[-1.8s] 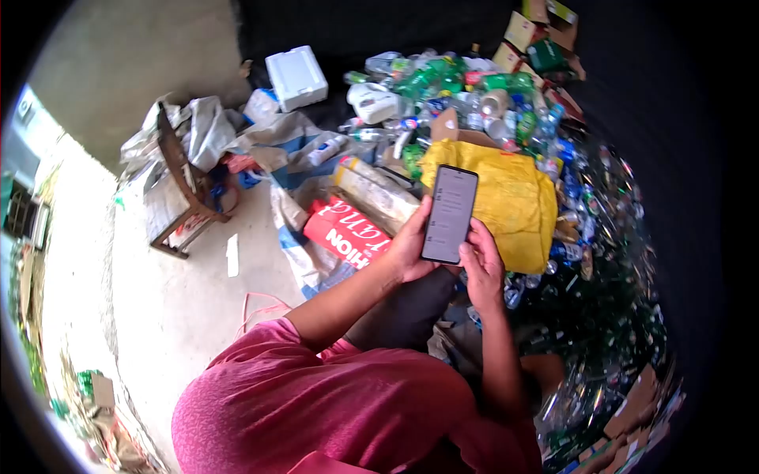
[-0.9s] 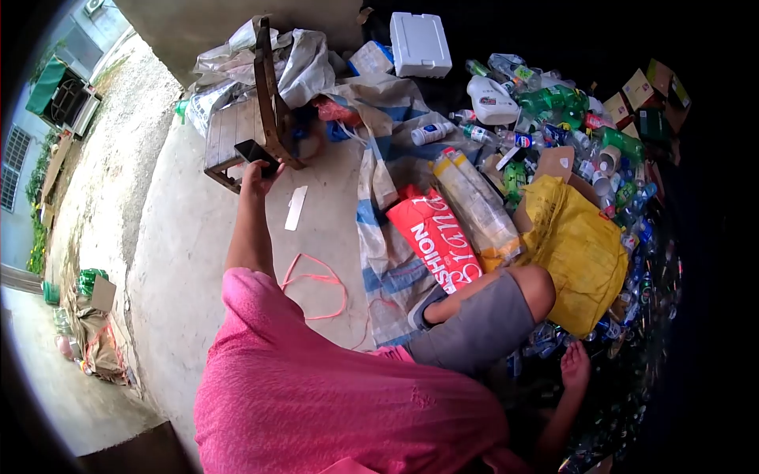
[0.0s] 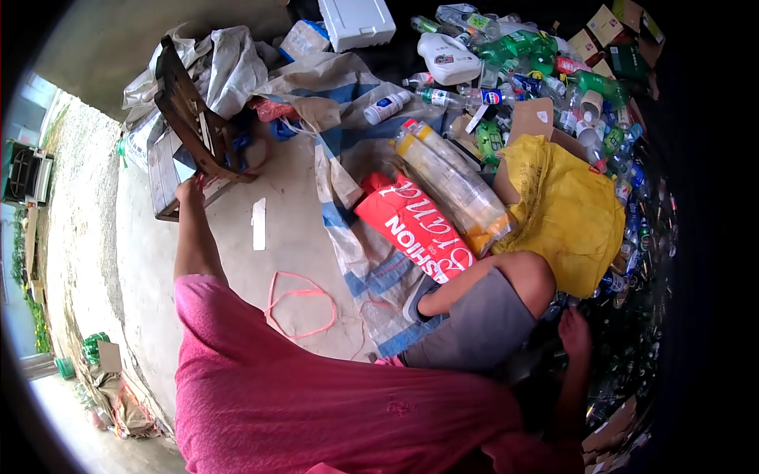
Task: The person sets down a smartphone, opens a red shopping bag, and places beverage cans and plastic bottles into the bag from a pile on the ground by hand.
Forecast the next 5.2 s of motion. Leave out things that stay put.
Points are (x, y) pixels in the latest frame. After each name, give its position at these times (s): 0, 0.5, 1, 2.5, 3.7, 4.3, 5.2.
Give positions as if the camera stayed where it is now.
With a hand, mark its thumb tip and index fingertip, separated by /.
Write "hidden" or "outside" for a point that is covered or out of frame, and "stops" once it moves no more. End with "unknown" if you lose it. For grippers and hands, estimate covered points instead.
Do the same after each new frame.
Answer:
black smartphone: (186, 164) (184, 158) (206, 173) hidden hidden hidden hidden
yellow woven sack: (563, 213) (563, 213) (563, 213) (563, 213) (614, 243) (616, 293) (615, 318)
left hand: (196, 175)/(195, 181) (187, 165)/(186, 165) (422, 319)/(420, 318) (515, 176)/(513, 178) (571, 293)/(575, 277) (572, 238)/(570, 227) (520, 207)/(527, 200)
right hand: (576, 309)/(572, 307) (587, 323)/(585, 319) (586, 397)/(587, 391) (607, 359)/(608, 354) (653, 295)/(651, 295) (625, 346)/(622, 347) (642, 298)/(642, 291)

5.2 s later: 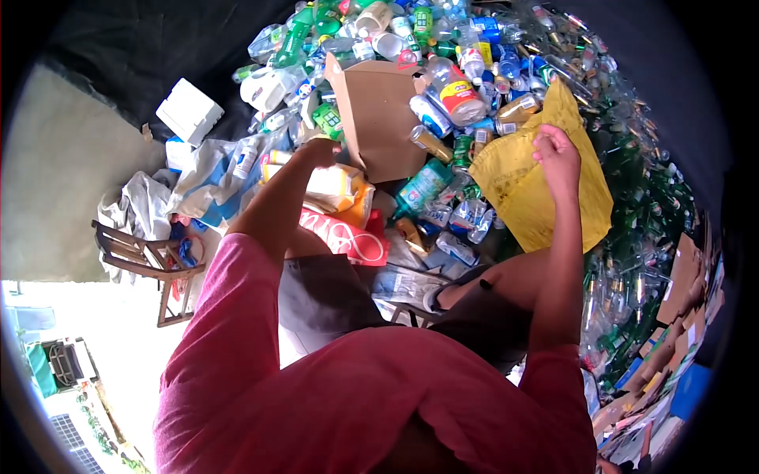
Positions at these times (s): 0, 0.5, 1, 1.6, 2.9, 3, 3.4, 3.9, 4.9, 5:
white and orange rice bag: (326, 186) (325, 183) (318, 80) (454, 117) (613, 209) (608, 214) stops
flattened cardboard box: (379, 118) (379, 118) (379, 118) (379, 118) (379, 118) (379, 118) (372, 107) (355, 90) (650, 185) (650, 211)
white and blue can: (431, 115) (431, 115) (431, 115) (431, 115) (431, 115) (431, 115) (431, 115) (398, 107) (624, 178) (624, 212)
left hand: (335, 163)/(346, 151) (325, 161)/(321, 160) (260, 58)/(259, 65) (355, 57)/(362, 59) (346, 133)/(343, 136) (363, 147)/(357, 153) (373, 152)/(350, 152) (306, 104)/(300, 103) (570, 136)/(566, 127) (588, 159)/(584, 148)
right hand: (539, 136)/(538, 128) (511, 154)/(511, 150) (487, 151)/(493, 137) (531, 125)/(521, 126) (614, 160)/(612, 152) (561, 145)/(558, 138) (519, 137)/(518, 134) (500, 157)/(499, 154) (492, 142)/(535, 121) (524, 147)/(557, 134)

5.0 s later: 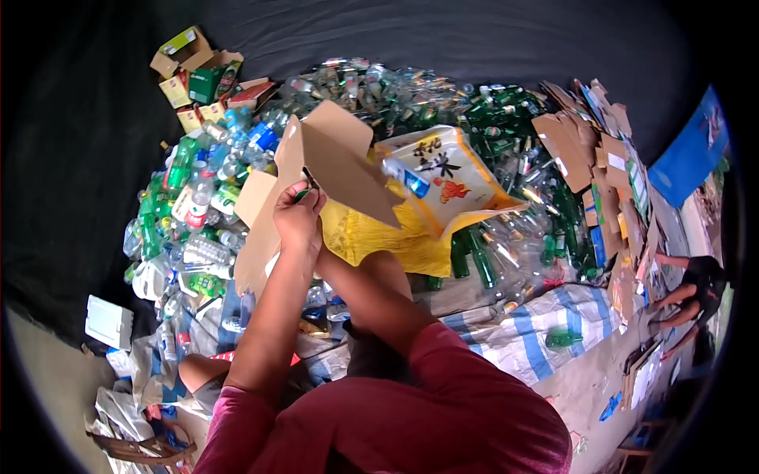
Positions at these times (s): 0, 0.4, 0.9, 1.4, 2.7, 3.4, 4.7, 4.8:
flattened cardboard box: (320, 184) (318, 185) (460, 75) hidden (511, 169) stops
red shopping bag: (243, 359) (243, 359) (243, 359) (219, 375) (220, 230) (211, 230) (231, 207) (234, 214)
left hand: (309, 187)/(304, 183) (262, 222)/(262, 214) (200, 350)/(202, 348) (241, 383)/(241, 381) (193, 247)/(194, 254) (217, 215)/(230, 217) (251, 230)/(242, 219) (255, 230)/(249, 218)
right hand: (276, 218)/(290, 190) (358, 156)/(367, 144) (492, 101)/(493, 100) (336, 175)/(338, 168) (257, 205)/(258, 199) (264, 206)/(264, 203) (268, 220)/(256, 207) (264, 218)/(254, 208)

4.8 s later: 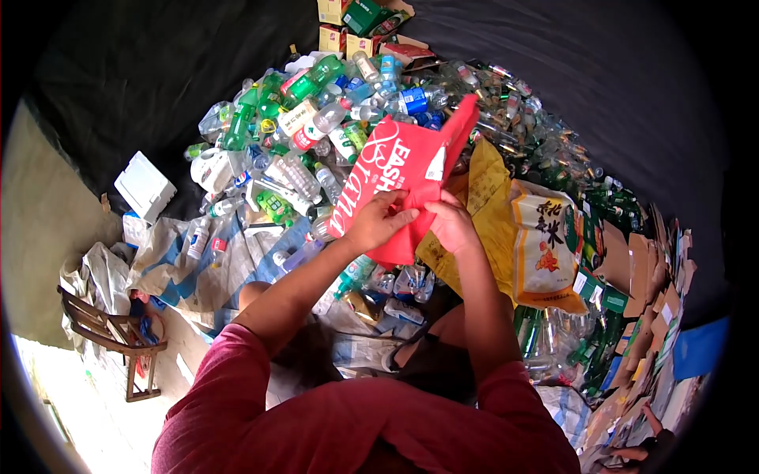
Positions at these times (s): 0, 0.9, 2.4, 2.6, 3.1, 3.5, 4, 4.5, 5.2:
red shopping bag: (397, 180) (391, 211) (328, 186) (281, 187) (213, 260) (216, 263) (225, 250) (242, 207) (240, 214)
dented silver and blue can: (404, 313) (404, 313) (404, 313) (404, 313) (404, 313) (404, 313) (399, 349) (392, 384) hidden
left hand: (411, 211)/(403, 190) (373, 197)/(377, 193) (260, 160)/(257, 149) (194, 152)/(190, 131) (177, 215)/(178, 211) (187, 221)/(188, 218) (186, 213)/(180, 204) (196, 184)/(186, 173) (189, 211)/(186, 196)
right hand: (429, 205)/(420, 187) (421, 207)/(423, 205) (390, 216)/(392, 210) (375, 224)/(375, 220) (388, 229)/(389, 222) (414, 239)/(414, 232) (395, 270)/(393, 262) (329, 373)/(343, 389) (319, 317)/(324, 314)

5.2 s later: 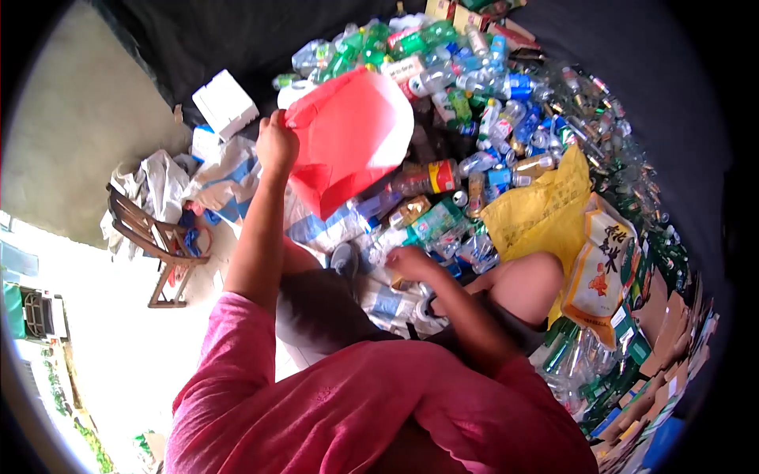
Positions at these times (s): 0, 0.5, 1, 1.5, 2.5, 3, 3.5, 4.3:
red shopping bag: (346, 140) (344, 162) (347, 167) (345, 173) (359, 171) (360, 176) (358, 179) (348, 179)
crushed blue and silver can: (447, 245) (447, 245) (447, 245) (447, 245) (447, 245) (436, 258) (432, 257) hidden
left hand: (285, 126)/(285, 111) (305, 137)/(303, 126) (323, 147)/(322, 131) (336, 155)/(334, 141) (341, 141)/(340, 131) (337, 144)/(338, 136) (338, 149)/(340, 140) (312, 150)/(321, 135)
right hand: (386, 266)/(390, 264) (408, 192)/(408, 186) (415, 259)/(425, 256) (401, 249)/(410, 254) (468, 240)/(470, 239) (433, 281)/(439, 264) (432, 274)/(433, 263) (412, 285)/(411, 276)

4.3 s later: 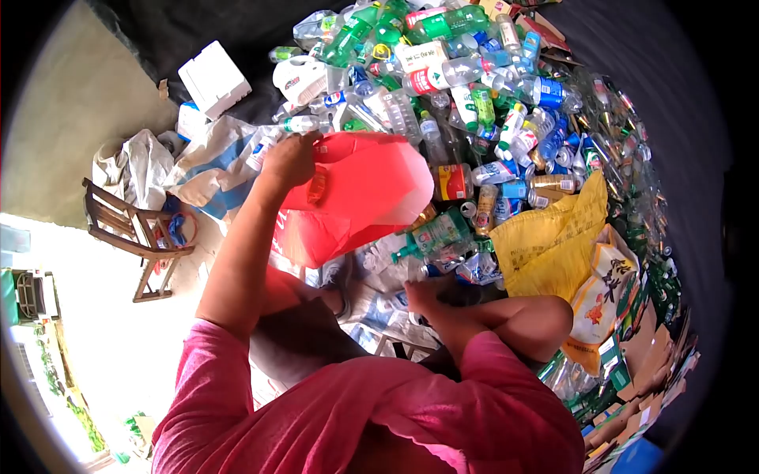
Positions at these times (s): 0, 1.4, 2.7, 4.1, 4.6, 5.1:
red shopping bag: (350, 196) (365, 182) (391, 214) (378, 212) (373, 209) (371, 223)
tall gold can: (485, 209) (485, 209) (485, 209) (485, 209) (488, 205) (499, 196)
left hand: (307, 158)/(319, 137) (318, 135)/(326, 121) (362, 172)/(372, 150) (336, 163)/(340, 150) (333, 164)/(336, 151) (344, 172)/(345, 165)
right hand: (408, 299)/(408, 288) (539, 236)/(540, 216) (563, 272)/(564, 268) (491, 202)/(504, 199) (476, 225)/(498, 206) (493, 207)/(499, 201)

